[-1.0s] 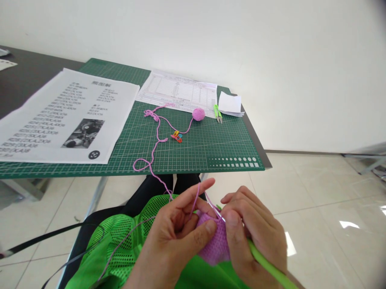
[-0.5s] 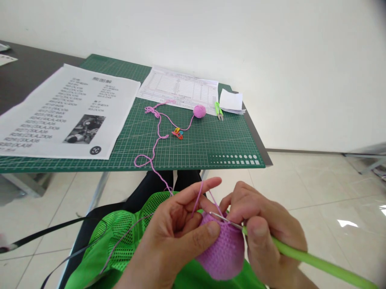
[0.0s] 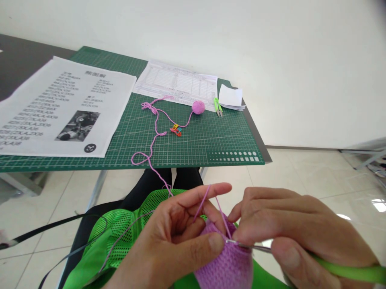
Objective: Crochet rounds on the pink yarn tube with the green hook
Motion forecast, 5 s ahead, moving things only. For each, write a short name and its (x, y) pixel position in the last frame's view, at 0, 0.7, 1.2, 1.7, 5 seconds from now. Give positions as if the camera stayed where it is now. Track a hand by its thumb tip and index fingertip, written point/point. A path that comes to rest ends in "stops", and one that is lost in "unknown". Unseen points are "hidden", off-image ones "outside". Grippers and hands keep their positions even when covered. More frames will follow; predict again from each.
green crochet hook: hidden (268, 261) (248, 259) hidden (271, 266)
pink crocheted tube: (224, 258) (221, 247) (209, 207) (219, 241) (231, 240)
left hand: (228, 237)/(224, 186) (229, 235)/(224, 189) (218, 211)/(202, 174) (225, 220)/(212, 181) (244, 242)/(220, 166)

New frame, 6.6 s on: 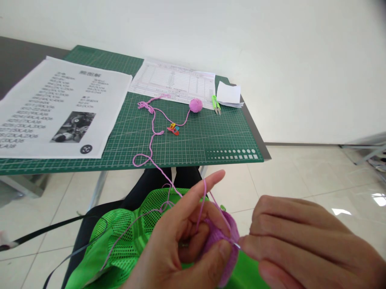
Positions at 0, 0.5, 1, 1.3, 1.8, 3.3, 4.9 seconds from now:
green crochet hook: (239, 246) (253, 264) (258, 263) (268, 267) (280, 268) (312, 268) (272, 262)
pink crocheted tube: (224, 247) (205, 210) (223, 251) (226, 258) (235, 257) (230, 253) (236, 247)
left hand: (236, 235)/(227, 173) (218, 210)/(193, 164) (227, 230)/(213, 175) (237, 239)/(221, 180) (245, 245)/(232, 185) (238, 238)/(224, 179) (242, 245)/(220, 168)
right hand: (262, 264)/(265, 277) (222, 210)/(220, 230) (267, 263)/(245, 257) (275, 248)/(261, 275) (287, 254)/(266, 267) (272, 232)/(261, 258) (282, 258)/(252, 256)

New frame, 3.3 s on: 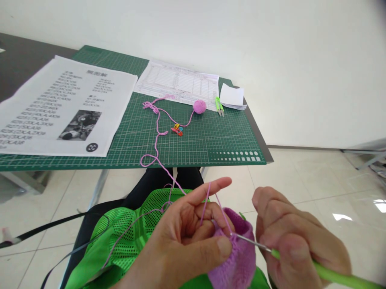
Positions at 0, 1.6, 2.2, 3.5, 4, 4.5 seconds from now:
green crochet hook: (318, 271) (279, 263) (331, 273) hidden (290, 278) hidden
pink crocheted tube: (235, 254) (242, 247) (239, 263) (227, 242) (236, 260) (240, 256)
left hand: (243, 238)/(228, 180) (248, 246)/(226, 169) (252, 251)/(232, 173) (234, 225)/(209, 172) (243, 237)/(222, 174) (248, 250)/(229, 176)
right hand: (278, 234)/(267, 260) (290, 259)/(258, 257) unknown

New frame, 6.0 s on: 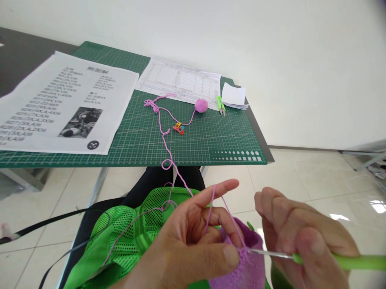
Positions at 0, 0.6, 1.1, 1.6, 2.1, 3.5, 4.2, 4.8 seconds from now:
green crochet hook: (335, 262) (315, 270) (270, 267) (276, 262) (266, 270) (275, 269) (284, 264) (292, 260)
pink crocheted tube: (242, 258) (241, 243) (238, 243) (239, 255) (240, 260) (227, 259) (240, 254) (234, 244)
left hand: (250, 255)/(234, 180) (255, 250)/(224, 166) (257, 250)/(212, 159) (254, 240)/(222, 161) (261, 248)/(229, 169) (235, 233)/(213, 170) (250, 244)/(228, 172) (244, 224)/(217, 162)
right hand: (304, 235)/(292, 265) (293, 248)/(263, 254) (249, 266)/(232, 242) (281, 260)/(258, 258) unknown

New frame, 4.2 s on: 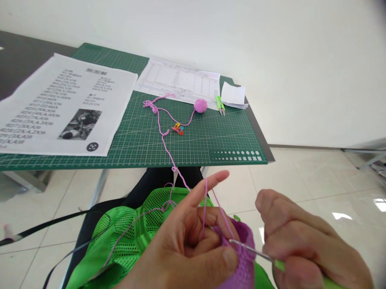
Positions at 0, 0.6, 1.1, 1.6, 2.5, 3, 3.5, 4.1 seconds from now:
green crochet hook: (284, 267) (291, 264) (262, 259) (317, 267) (292, 274) (280, 255) (294, 253) (310, 251)
pink crocheted tube: (239, 257) (233, 246) (215, 213) (233, 255) (226, 237) (227, 227) (231, 236) (236, 246)
left hand: (249, 247)/(227, 173) (243, 226)/(215, 164) (227, 211)/(192, 165) (240, 245)/(220, 173) (243, 240)/(197, 159) (209, 193)/(210, 166) (208, 211)/(213, 188) (233, 223)/(233, 234)

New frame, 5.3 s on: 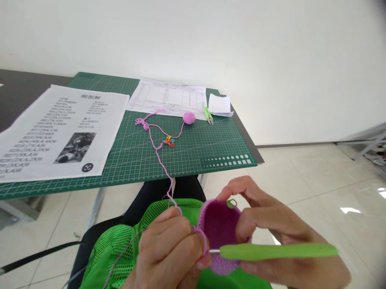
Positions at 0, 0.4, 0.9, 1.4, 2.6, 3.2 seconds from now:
green crochet hook: (270, 251) (272, 252) (278, 237) (258, 214) (250, 212) (261, 236)
pink crocheted tube: (220, 237) (222, 238) (230, 249) (224, 243) (213, 240) (213, 248)
left hand: (202, 253)/(208, 263) (201, 252)/(207, 262) (208, 219)/(215, 252) (199, 205)/(205, 227) (186, 207)/(196, 208) (214, 225)/(204, 257)
right hand: (238, 269)/(243, 256) (248, 250)/(245, 253) (252, 255)/(254, 252) (242, 252)/(229, 239) outside/(225, 231) (207, 226)/(218, 237)

